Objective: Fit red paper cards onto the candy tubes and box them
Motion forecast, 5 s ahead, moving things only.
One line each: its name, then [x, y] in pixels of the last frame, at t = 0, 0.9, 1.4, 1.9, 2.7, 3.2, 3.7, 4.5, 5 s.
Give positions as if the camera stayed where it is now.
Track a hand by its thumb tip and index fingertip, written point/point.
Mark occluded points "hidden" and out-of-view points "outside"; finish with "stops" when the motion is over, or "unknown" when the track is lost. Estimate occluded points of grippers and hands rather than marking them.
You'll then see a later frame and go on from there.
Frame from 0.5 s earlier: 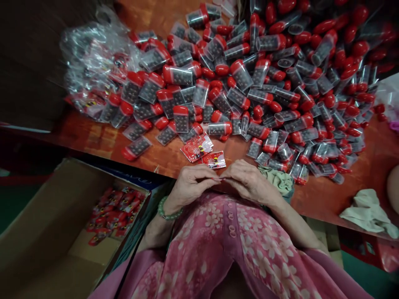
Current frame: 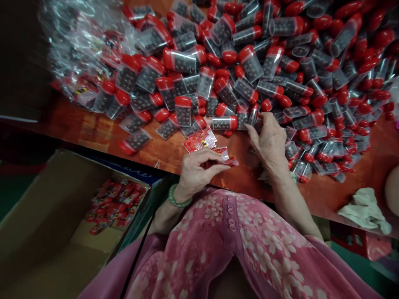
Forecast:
red printed card sleeve: [227, 162] [218, 155] [221, 167] [220, 171] [220, 174] [229, 179] [211, 157] [204, 138] [206, 134]
red-capped clear candy tube: [259, 146] [255, 147] [243, 165] [241, 169] [240, 172] [243, 177] [233, 162] [222, 152] [222, 150]
left hand: [231, 167]/[224, 165] [229, 162]/[221, 158] [229, 168]/[223, 166] [229, 175]/[230, 173] [234, 182]/[232, 174] [243, 184]/[239, 182] [208, 168]/[217, 142] [220, 142]/[223, 145] [223, 139]/[224, 141]
right hand: [246, 125]/[255, 117] [267, 154]/[263, 142] [257, 164]/[243, 160] [250, 164]/[239, 164] [247, 167]/[240, 166] [247, 171]/[242, 173] [243, 162]/[239, 156] [231, 154]/[232, 150] [229, 151]/[231, 149]

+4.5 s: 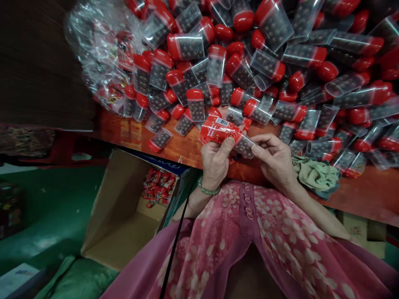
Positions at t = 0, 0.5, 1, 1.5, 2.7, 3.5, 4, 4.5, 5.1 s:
red printed card sleeve: [218, 133] [220, 128] [215, 120] [219, 132] hidden hidden hidden hidden hidden
red-capped clear candy tube: [241, 145] [240, 141] [230, 137] [227, 137] hidden hidden hidden hidden hidden
red printed card sleeve: hidden hidden hidden hidden [234, 150] [231, 151] [228, 152] [222, 149] [224, 151]
red-capped clear candy tube: [238, 118] [238, 118] [238, 118] [238, 118] [238, 118] [238, 118] [234, 117] [261, 124] [254, 134]
left hand: [234, 137]/[239, 139] [238, 134]/[241, 133] [226, 126]/[238, 129] [224, 130]/[239, 127] [180, 174]/[177, 164] [216, 142]/[218, 137] [216, 140]/[218, 140] [225, 149]/[220, 149] [223, 154]/[218, 154]
right hand: [249, 149]/[251, 143] [246, 146]/[249, 142] [236, 151]/[238, 139] [238, 149]/[239, 138] [242, 158]/[236, 150] [242, 137]/[242, 126] [237, 123]/[228, 104] [254, 134]/[266, 106] [250, 144]/[261, 118]

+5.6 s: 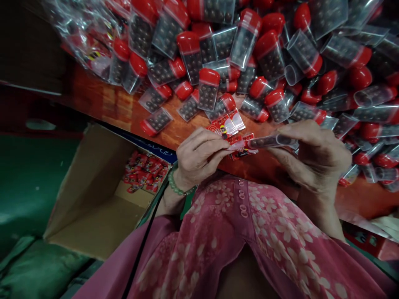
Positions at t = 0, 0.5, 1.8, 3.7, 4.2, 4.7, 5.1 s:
red printed card sleeve: [236, 145] [233, 145] [219, 127] [221, 96] [213, 99] [214, 106] [215, 101]
red-capped clear candy tube: [269, 142] [251, 140] [248, 123] [239, 112] [232, 116] stops
left hand: [233, 151]/[229, 147] [234, 153]/[233, 147] [231, 142]/[226, 137] [240, 113]/[250, 108] [227, 114]/[239, 111] [235, 115]/[241, 114] [222, 106]/[240, 104]
right hand: [265, 153]/[282, 131] [253, 149]/[254, 130] [257, 128]/[262, 111] [237, 128]/[248, 126] [231, 131]/[242, 129] [228, 132]/[239, 129] [230, 129]/[240, 124]

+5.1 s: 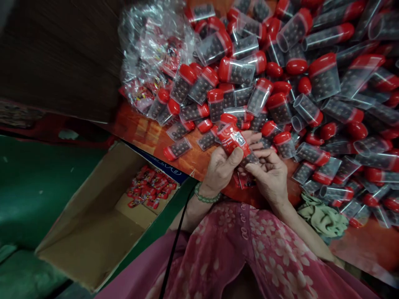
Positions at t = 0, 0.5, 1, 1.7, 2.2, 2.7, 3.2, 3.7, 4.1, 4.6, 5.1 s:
red printed card sleeve: [233, 140] [243, 153] [252, 155] [257, 161] [230, 159] hidden hidden hidden hidden hidden hidden
red-capped clear candy tube: [246, 154] [249, 168] [255, 166] [258, 167] [232, 164] hidden hidden hidden hidden hidden hidden
red printed card sleeve: hidden hidden hidden hidden hidden hidden hidden [254, 171] [252, 174] [250, 172] [241, 164]
red-capped clear candy tube: [178, 149] [178, 149] [178, 149] [178, 149] [178, 149] [176, 152] [208, 133] [320, 172] [301, 173] [286, 170] [257, 158]
left hand: [242, 149]/[254, 144] [248, 158]/[269, 166] [261, 167]/[274, 178] [270, 179]/[274, 190] [233, 176]/[248, 190] [112, 195]/[91, 189] [246, 193]/[244, 178] [249, 183]/[257, 180] [240, 171]/[242, 158] [234, 166]/[238, 160] [235, 163]/[235, 164]
right hand: [245, 165]/[253, 160] [251, 186]/[259, 178] [258, 171]/[265, 185] [261, 175]/[269, 187] [237, 179]/[245, 187] [183, 161]/[170, 152] [211, 139]/[205, 134] [311, 183]/[308, 169] [292, 182]/[293, 169] [278, 178]/[278, 169] [256, 166]/[251, 152]

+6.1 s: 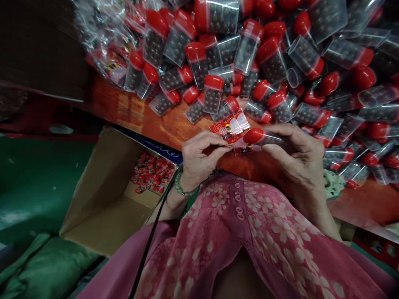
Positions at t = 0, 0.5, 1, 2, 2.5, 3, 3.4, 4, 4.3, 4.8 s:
red printed card sleeve: [236, 144] [233, 155] [234, 159] [236, 162] [228, 157] [227, 153] [217, 139] [216, 105] [213, 104] [201, 99]
red-capped clear candy tube: [262, 137] [252, 154] [253, 156] [243, 152] [237, 150] [240, 146] [238, 137] [232, 114] [229, 109] [239, 112]
left hand: [232, 146]/[227, 146] [235, 155]/[231, 156] [242, 162]/[238, 160] [239, 167]/[238, 166] [239, 166]/[235, 164] [239, 152]/[236, 154] [226, 156]/[230, 144] [226, 126]/[232, 133] [220, 113]/[234, 123] [214, 113]/[225, 119]
right hand: [262, 146]/[259, 135] [258, 160]/[248, 154] [254, 160]/[238, 156] unknown

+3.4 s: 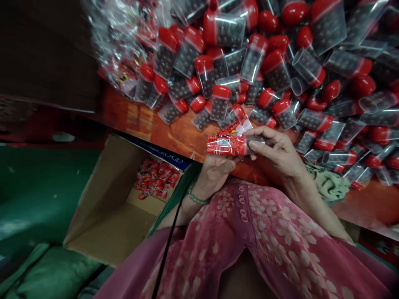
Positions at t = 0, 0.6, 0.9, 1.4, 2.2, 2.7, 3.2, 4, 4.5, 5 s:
red printed card sleeve: [226, 145] [225, 113] [222, 112] [211, 108] [238, 137] [230, 132] [236, 143] [226, 106] [233, 114] [236, 115]
red-capped clear candy tube: [251, 145] [244, 126] [242, 123] [252, 127] [253, 113] [250, 115] [241, 117] [248, 144] [256, 134] [256, 127]
left hand: [237, 162]/[238, 150] [235, 133]/[239, 138] [230, 121]/[241, 129] [224, 121]/[233, 126] [240, 144]/[241, 145] [215, 133]/[219, 131] [237, 132]/[230, 148] [223, 105]/[231, 111] [237, 114]/[240, 122] [242, 120]/[242, 131]
right hand: [247, 144]/[243, 138] [244, 130]/[240, 123] [243, 130]/[240, 125] [255, 132]/[253, 120] [249, 123]/[248, 118] [246, 123]/[247, 119] [237, 127]/[240, 125] [241, 152]/[240, 144] [247, 141]/[248, 134] [254, 134]/[251, 115]

